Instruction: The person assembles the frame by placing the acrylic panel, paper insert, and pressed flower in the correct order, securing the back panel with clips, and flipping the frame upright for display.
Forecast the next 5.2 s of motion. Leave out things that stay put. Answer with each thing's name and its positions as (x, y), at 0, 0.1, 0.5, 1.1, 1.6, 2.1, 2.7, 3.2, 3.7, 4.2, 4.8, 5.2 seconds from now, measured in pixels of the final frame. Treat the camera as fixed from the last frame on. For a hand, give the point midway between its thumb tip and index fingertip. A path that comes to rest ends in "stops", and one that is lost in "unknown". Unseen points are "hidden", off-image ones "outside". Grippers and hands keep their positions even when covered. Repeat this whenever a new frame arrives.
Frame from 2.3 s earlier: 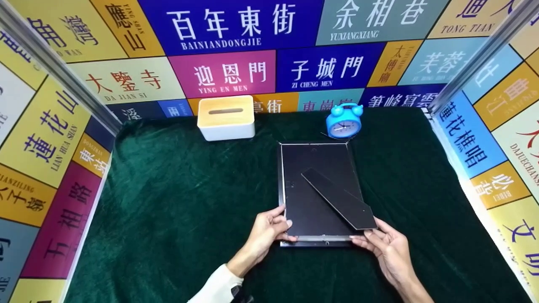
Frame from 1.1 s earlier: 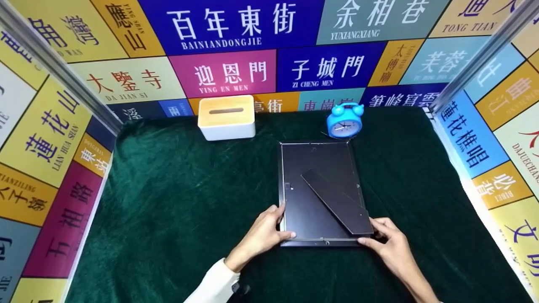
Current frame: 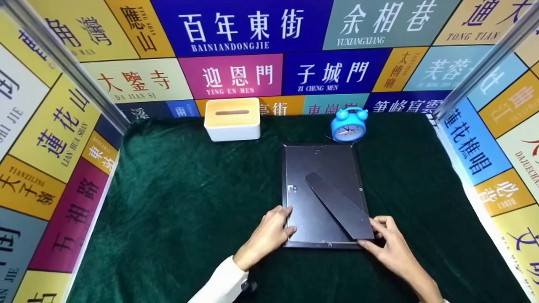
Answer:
left hand: (299, 214) (299, 211) (297, 197) (298, 197) (299, 194) (299, 195) (296, 196) (295, 186) (298, 190) (298, 190) unknown
right hand: (366, 226) (366, 224) (367, 213) (365, 206) (362, 197) (360, 199) (360, 199) (361, 200) (369, 202) (343, 229) (330, 237) (330, 235)

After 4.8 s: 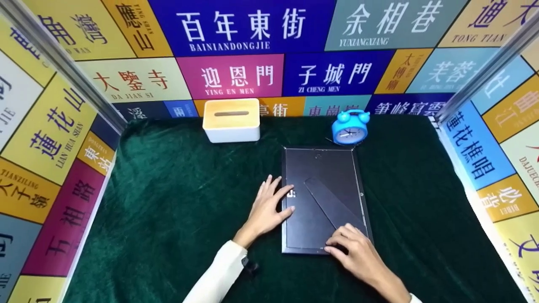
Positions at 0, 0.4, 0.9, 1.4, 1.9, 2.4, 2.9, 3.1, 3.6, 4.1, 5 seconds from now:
right hand: (330, 243) (330, 240) (332, 242) (348, 221) (371, 207) (368, 208) (366, 208) (365, 207) (364, 207) (365, 207) (367, 193)

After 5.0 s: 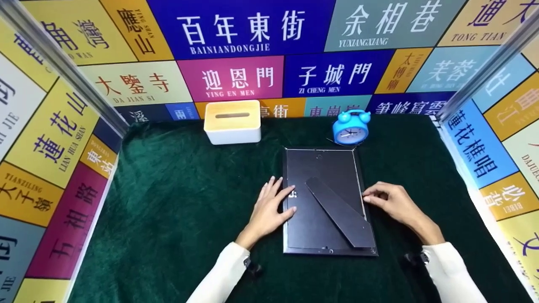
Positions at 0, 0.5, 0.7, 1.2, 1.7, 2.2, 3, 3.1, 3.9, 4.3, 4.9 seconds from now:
right hand: (368, 193) (352, 186) (355, 184) (365, 171) (358, 164) stops

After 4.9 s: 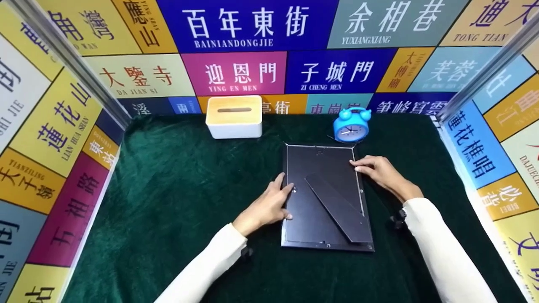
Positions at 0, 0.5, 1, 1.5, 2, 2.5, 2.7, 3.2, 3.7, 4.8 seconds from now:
left hand: (298, 195) (288, 171) (292, 162) (294, 163) (295, 163) (295, 163) (295, 163) (294, 162) stops
right hand: (357, 162) (357, 162) (358, 162) (358, 162) (358, 162) (358, 162) (358, 162) (356, 155) (329, 153) (320, 152)

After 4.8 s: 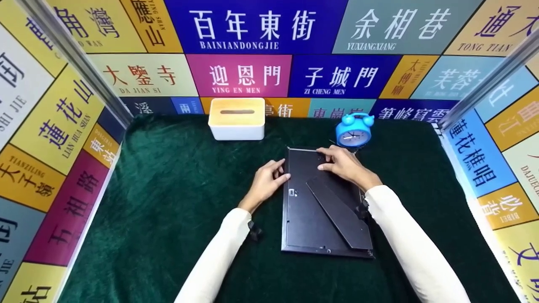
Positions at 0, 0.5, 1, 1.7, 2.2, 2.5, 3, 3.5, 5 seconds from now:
black picture frame: (325, 201) (325, 201) (325, 201) (325, 201) (325, 201) (325, 201) (326, 201) (330, 201) (323, 141)
black back panel with stand: (325, 200) (325, 200) (325, 200) (325, 200) (325, 200) (325, 199) (326, 200) (330, 200) (323, 162)
left hand: (293, 164) (293, 163) (292, 163) (293, 163) (293, 163) (291, 161) (293, 154) (299, 149) (311, 155)
right hand: (322, 156) (323, 155) (329, 157) (336, 187) (342, 208) (343, 206) (345, 207) (357, 208) (346, 185)

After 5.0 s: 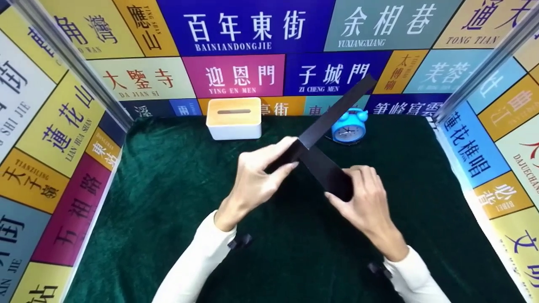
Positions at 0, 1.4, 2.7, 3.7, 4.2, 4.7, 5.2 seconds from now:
black picture frame: (316, 135) (295, 161) (294, 162) (293, 164) (293, 165) (299, 159) (302, 142)
left hand: (303, 148) (317, 189) (289, 148) (299, 129) (299, 129) (290, 122) (269, 115)
right hand: (340, 178) (327, 187) (332, 189) (321, 200) (322, 199) (341, 194) (365, 151)

